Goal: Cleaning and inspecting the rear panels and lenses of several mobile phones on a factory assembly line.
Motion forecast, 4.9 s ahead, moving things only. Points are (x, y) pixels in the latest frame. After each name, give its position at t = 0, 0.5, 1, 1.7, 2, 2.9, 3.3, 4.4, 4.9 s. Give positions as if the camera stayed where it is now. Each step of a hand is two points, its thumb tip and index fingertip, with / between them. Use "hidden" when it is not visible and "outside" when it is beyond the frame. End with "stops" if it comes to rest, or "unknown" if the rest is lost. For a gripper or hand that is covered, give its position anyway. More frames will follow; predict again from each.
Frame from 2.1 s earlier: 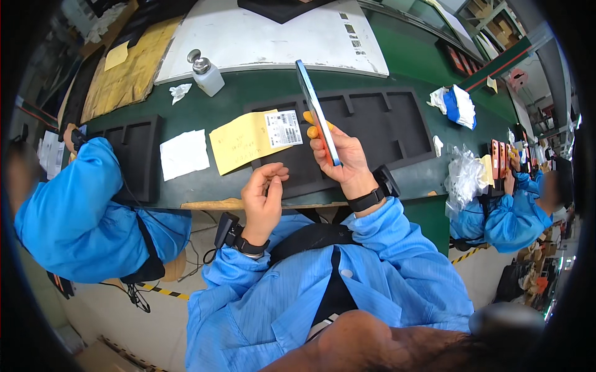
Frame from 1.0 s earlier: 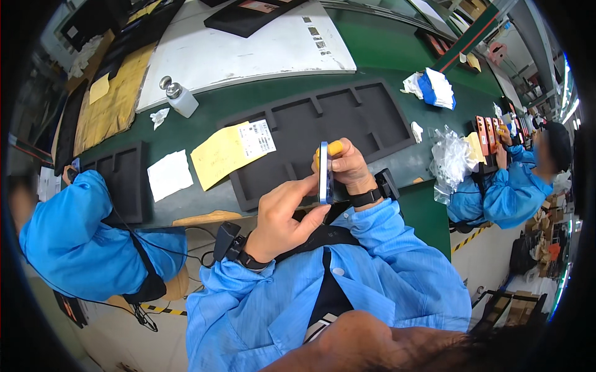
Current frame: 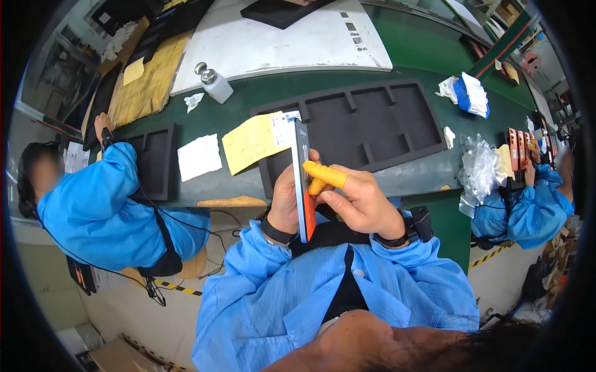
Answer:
light blue smartphone: (303, 179) (310, 159) (336, 139) (343, 131) (348, 129) (361, 118) (365, 115) (373, 107) (367, 116)
small white cleaning wipe: (449, 138) (449, 138) (449, 138) (449, 138) (449, 138) (443, 134) (426, 80) (198, 71) (365, 113)
left hand: (297, 160)/(317, 155) (297, 147)/(313, 146) (315, 150)/(326, 149) (323, 152)/(332, 158) (346, 148)/(338, 128) (353, 134)/(351, 120) (364, 127)/(358, 113) (369, 126)/(365, 114) (362, 129)/(360, 111)
right hand: (325, 193)/(309, 168) (328, 184)/(308, 155) (341, 121)/(330, 115) (351, 113)/(341, 109) (363, 115)/(351, 111) (446, 142)/(446, 137) (431, 92)/(429, 79) (246, 80)/(238, 71) (383, 133)/(371, 110)

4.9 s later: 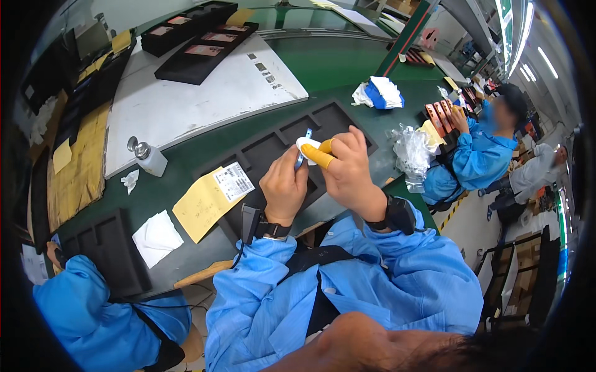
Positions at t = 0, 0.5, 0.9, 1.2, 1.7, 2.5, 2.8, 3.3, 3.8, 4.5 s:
light blue smartphone: (304, 149) (307, 160) (305, 160) (305, 159) (307, 154) (304, 154) (301, 169) (305, 168) (227, 175) (227, 175)
small white cleaning wipe: (307, 148) (320, 135) (320, 135) (340, 122) (308, 156) (305, 159) (314, 143) (368, 124) stops
left hand: (302, 162)/(297, 146) (304, 168)/(300, 151) (305, 169)/(302, 153) (302, 165)/(299, 152) (304, 168)/(299, 154) (301, 171)/(298, 156) (302, 168)/(299, 154) (300, 175)/(302, 157) (226, 201)/(243, 188) (228, 228)/(226, 214)
right hand: (324, 158)/(308, 143) (325, 165)/(313, 150) (325, 171)/(315, 157) (350, 136)/(338, 125) (325, 168)/(313, 155) (323, 171)/(309, 159) (318, 177)/(307, 165) (374, 130)/(374, 118) (316, 173)/(310, 160) (245, 216)/(246, 212)

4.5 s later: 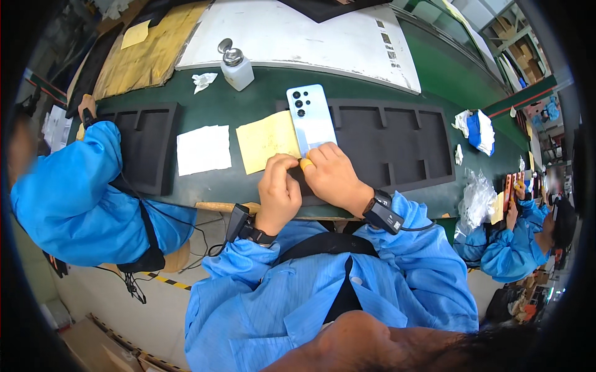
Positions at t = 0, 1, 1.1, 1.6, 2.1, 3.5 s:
clear protective film: hidden hidden hidden hidden (313, 130) (481, 193)
left hand: (286, 176)/(294, 162) (297, 182)/(304, 179) (297, 183)/(304, 180) (288, 181)/(296, 177) (319, 197)/(317, 172) (301, 183)/(304, 164)
right hand: (309, 173)/(311, 169) (322, 167)/(318, 159) (323, 168)/(319, 159) (312, 174)/(313, 169) (317, 162)/(317, 156) (475, 201)/(478, 199)

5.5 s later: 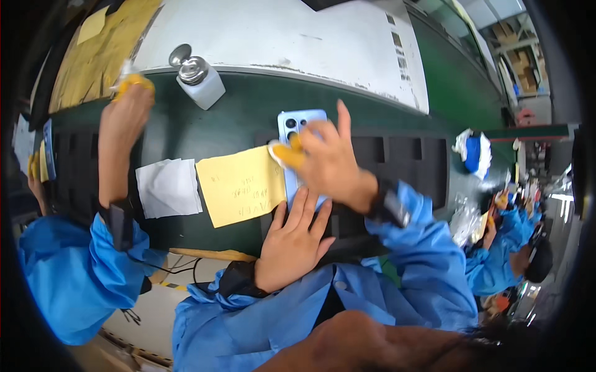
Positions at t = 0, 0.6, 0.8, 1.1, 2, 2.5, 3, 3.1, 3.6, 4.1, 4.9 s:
small white cleaning wipe: (277, 152) (277, 145) (293, 140) (292, 139) (301, 127) (298, 101) (451, 126) (460, 160) (459, 169) (457, 177) (457, 177)
small white cleaning wipe: hidden hidden hidden hidden hidden hidden hidden hidden hidden (364, 73) (199, 54)
left hand: (329, 241)/(328, 204) (329, 238)/(329, 202) (329, 236)/(328, 201) (328, 237)/(329, 202) (327, 235)/(328, 201) (325, 235)/(326, 202) (313, 228)/(317, 198) (312, 228)/(316, 198) (306, 226)/(308, 199) (327, 226)/(326, 199) (333, 226)/(329, 200)
right hand: (298, 160)/(292, 149) (293, 147)/(285, 137) (301, 148)/(295, 137) (300, 149)/(292, 137) (305, 137)/(308, 132) (306, 121)/(305, 113) (452, 132)/(452, 134) (459, 159)/(459, 160) (454, 146)/(455, 142) (380, 86)/(380, 73) (204, 64)/(209, 56)

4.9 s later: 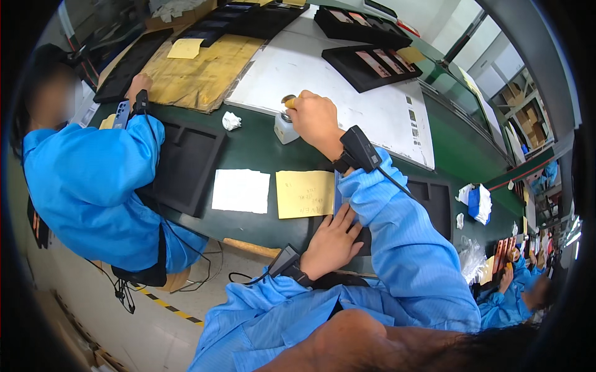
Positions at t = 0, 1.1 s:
small white cleaning wipe: (288, 104) (341, 167)
right hand: (290, 112)/(293, 108) (347, 177)/(342, 171)

